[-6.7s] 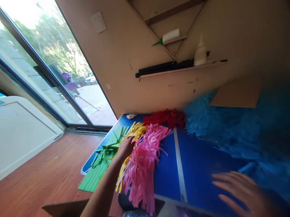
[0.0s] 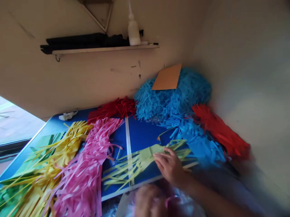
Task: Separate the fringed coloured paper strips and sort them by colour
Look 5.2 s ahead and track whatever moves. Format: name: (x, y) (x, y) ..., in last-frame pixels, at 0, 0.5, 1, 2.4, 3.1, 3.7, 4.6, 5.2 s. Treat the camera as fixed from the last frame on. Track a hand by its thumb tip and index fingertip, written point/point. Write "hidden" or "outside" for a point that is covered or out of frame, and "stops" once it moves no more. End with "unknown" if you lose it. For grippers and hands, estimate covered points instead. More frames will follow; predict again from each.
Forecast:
left hand: (157, 188)/(162, 185) (120, 175)/(114, 168) (142, 174)/(151, 164) (139, 161)/(140, 166) (138, 160)/(138, 165) (143, 170)/(147, 168) (140, 163)/(143, 165) (139, 156)/(137, 162)
right hand: (157, 160)/(153, 160) (153, 162)/(149, 163) (160, 170)/(155, 171) (160, 156)/(162, 160) (157, 154)/(160, 157) (159, 164)/(153, 160) (157, 161)/(157, 159) (156, 151)/(158, 151)

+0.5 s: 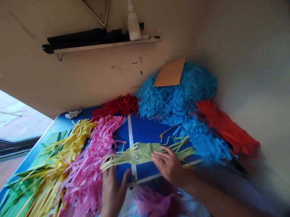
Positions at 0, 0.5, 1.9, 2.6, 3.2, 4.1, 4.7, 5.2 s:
yellow fringed paper sheet: (145, 153) (151, 160) (152, 157) (151, 156) (151, 155) (150, 154) (150, 153) (148, 153)
left hand: (123, 171)/(117, 165) (144, 171)/(153, 161) (141, 158)/(143, 163) (140, 157)/(140, 162) (145, 167)/(149, 165) (142, 160)/(145, 162) (141, 154)/(139, 159) (145, 159)/(146, 157)
right hand: (155, 160)/(151, 160) (162, 167)/(157, 168) (162, 153)/(164, 157) (159, 152)/(162, 154) (161, 161)/(155, 158) (159, 158)/(159, 156) (158, 148)/(160, 148) (153, 152)/(155, 153)

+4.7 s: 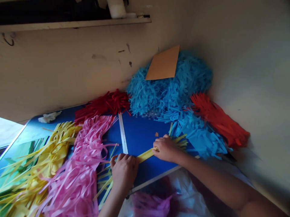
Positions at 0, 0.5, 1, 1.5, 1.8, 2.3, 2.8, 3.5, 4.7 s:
yellow fringed paper sheet: (145, 156) (144, 155) (144, 155) (147, 157) (146, 156) (145, 155) (147, 158) (147, 159) (153, 201)
left hand: (136, 158)/(134, 164) (141, 163)/(141, 161) (139, 160)/(141, 161) (135, 161)/(136, 163) (135, 158)/(133, 163) (139, 160)/(143, 159) (132, 166)/(140, 164) (136, 163)/(136, 165) unknown
right hand: (154, 148)/(156, 149) (149, 154)/(152, 155) (150, 154)/(152, 155) (156, 151)/(159, 152) (157, 149)/(159, 151) (149, 153)/(153, 154) (154, 152)/(154, 155) (157, 151)/(159, 153) (155, 209)/(155, 200)

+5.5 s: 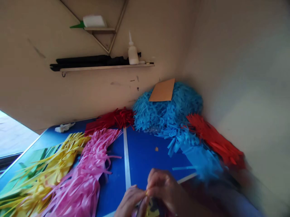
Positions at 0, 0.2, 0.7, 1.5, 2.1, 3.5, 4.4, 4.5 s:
yellow fringed paper sheet: (147, 196) (145, 199) (139, 207) outside outside outside outside outside
right hand: (146, 181)/(149, 183) (148, 145)/(147, 145) (147, 174)/(146, 173) (160, 205)/(160, 204) (163, 207)/(162, 212) (166, 215)/(164, 212) (173, 213)/outside (173, 214)/outside

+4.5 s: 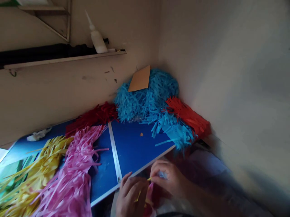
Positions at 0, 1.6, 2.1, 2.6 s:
yellow fringed paper sheet: (145, 186) hidden hidden (143, 197)
thin white string: hidden (181, 163) (206, 161) (159, 162)
right hand: (150, 178)/(151, 182) (250, 140)/(254, 137) outside (163, 165)/(164, 173)

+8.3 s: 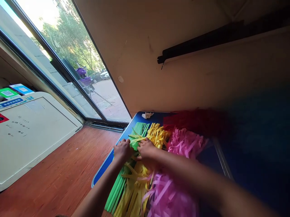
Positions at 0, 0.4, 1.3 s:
green fringed paper sheet: (133, 145) (117, 141) (175, 142)
left hand: (131, 148)/(129, 145) (111, 139)/(108, 138) (172, 157)/(170, 154)
right hand: (135, 160)/(139, 150) (135, 163)/(139, 150) outside/(158, 182)

